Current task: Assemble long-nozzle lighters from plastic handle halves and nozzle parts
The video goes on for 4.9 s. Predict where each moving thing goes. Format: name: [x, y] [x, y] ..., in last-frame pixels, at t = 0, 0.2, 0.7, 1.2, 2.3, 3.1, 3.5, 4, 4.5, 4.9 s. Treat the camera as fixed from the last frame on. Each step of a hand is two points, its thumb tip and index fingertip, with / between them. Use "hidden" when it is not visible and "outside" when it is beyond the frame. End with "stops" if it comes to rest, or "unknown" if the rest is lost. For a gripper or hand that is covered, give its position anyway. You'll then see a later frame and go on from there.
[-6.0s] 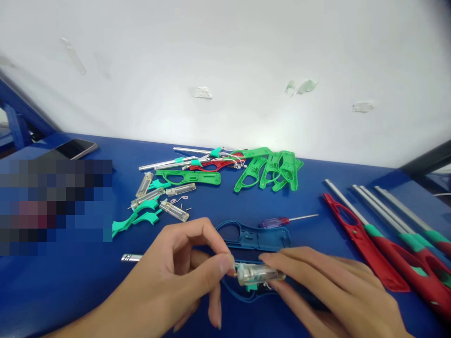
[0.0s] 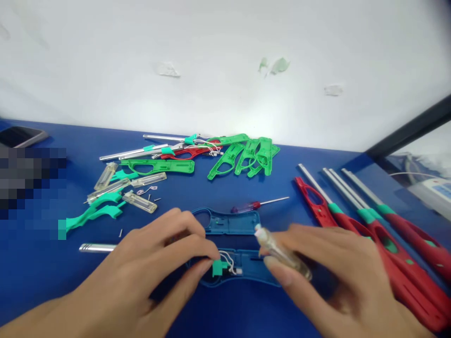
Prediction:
clear plastic fuel tank: [283, 253] [278, 328] [255, 329] [254, 320] [253, 319] [247, 316] [229, 311] [234, 311] [263, 245] [261, 243]
blue handle half with metal nozzle and trigger: hidden [223, 271] [222, 267] [222, 264] [225, 271] [221, 276] [242, 268] [229, 270] stops
right hand: [276, 250]/[271, 267] [267, 308]/[284, 333] [251, 319]/[271, 337] [252, 311]/[268, 334] [246, 310]/[263, 328] [243, 314]/[258, 329] [240, 306]/[257, 322] [236, 304]/[262, 320] [266, 251]/[257, 275] [263, 231]/[261, 252]

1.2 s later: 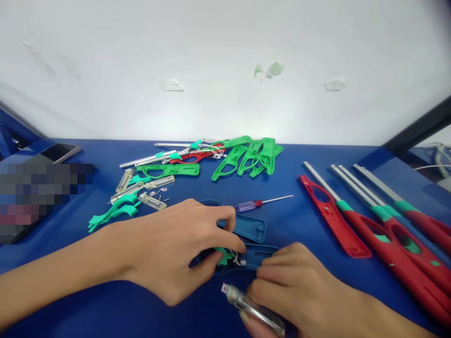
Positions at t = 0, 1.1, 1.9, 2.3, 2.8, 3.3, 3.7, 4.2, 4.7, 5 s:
clear plastic fuel tank: [254, 310] [252, 308] [248, 306] [232, 302] [236, 301] [259, 237] [259, 237] [260, 240] [259, 243] [258, 245]
blue handle half with metal nozzle and trigger: [224, 257] [227, 263] [224, 269] [245, 263] [231, 264] [226, 261] stops
left hand: [213, 251]/[228, 267] [210, 266]/[214, 277] [207, 257]/[218, 265] [215, 264]/[224, 262] [201, 258]/[217, 267] [221, 241]/[234, 246] stops
right hand: [252, 301]/[268, 324] [245, 298]/[263, 319] [243, 303]/[259, 320] [243, 299]/[259, 314] [237, 294]/[263, 312] [258, 241]/[255, 266] [260, 225]/[260, 247] [252, 239]/[249, 242] [248, 244]/[247, 247] [248, 243]/[248, 250]

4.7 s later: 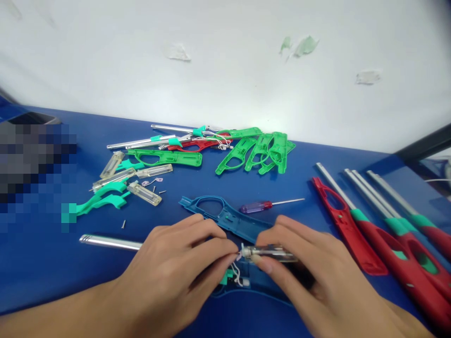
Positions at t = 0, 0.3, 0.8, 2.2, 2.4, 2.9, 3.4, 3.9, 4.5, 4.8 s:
left hand: [229, 252]/[240, 259] [228, 250]/[240, 258] [225, 251]/[241, 260] [226, 252]/[240, 257] [224, 254]/[238, 259] [224, 256]/[236, 263] [224, 254]/[235, 261] [225, 253]/[237, 259] [223, 275]/[246, 249] [229, 271]/[244, 249]
right hand: [257, 253]/[255, 255] [258, 253]/[257, 259] [261, 250]/[258, 259] [263, 253]/[252, 253] [262, 254]/[250, 254] [260, 255]/[247, 253] [258, 255]/[247, 256] [259, 256]/[246, 257] [266, 252]/[250, 248] [274, 254]/[252, 237]

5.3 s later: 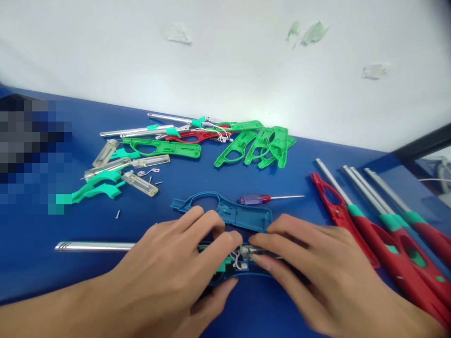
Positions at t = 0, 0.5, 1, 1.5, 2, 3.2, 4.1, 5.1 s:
left hand: [226, 265]/[237, 251] [226, 262]/[233, 264] [224, 264]/[232, 265] [225, 264]/[232, 266] [224, 265]/[234, 265] [225, 264]/[236, 264] [218, 260]/[229, 243] [167, 200]/[185, 202]
right hand: [265, 256]/[250, 251] [265, 258]/[247, 252] [273, 254]/[258, 268] [271, 252]/[249, 248] [273, 251]/[244, 247] [264, 245]/[273, 253] [264, 225]/[260, 210] [280, 221]/[273, 208]

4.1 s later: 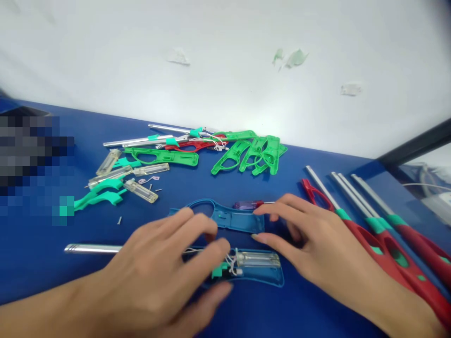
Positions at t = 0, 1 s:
left hand: [215, 261]/[225, 246] [168, 206]/[184, 208]
right hand: [258, 229]/[255, 215] [272, 224]/[266, 213]

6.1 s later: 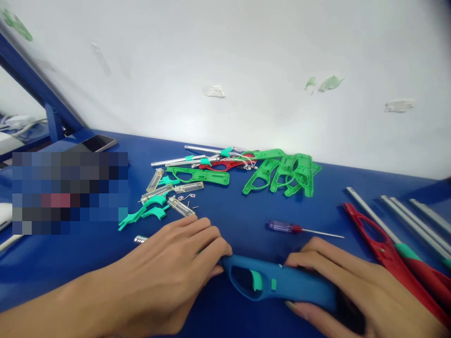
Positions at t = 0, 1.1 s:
blue handle half with metal nozzle and trigger: [254, 291] [266, 285]
left hand: [215, 260]/[225, 266] [221, 270]/[229, 273]
right hand: [297, 300]/[290, 262] [296, 299]/[286, 274]

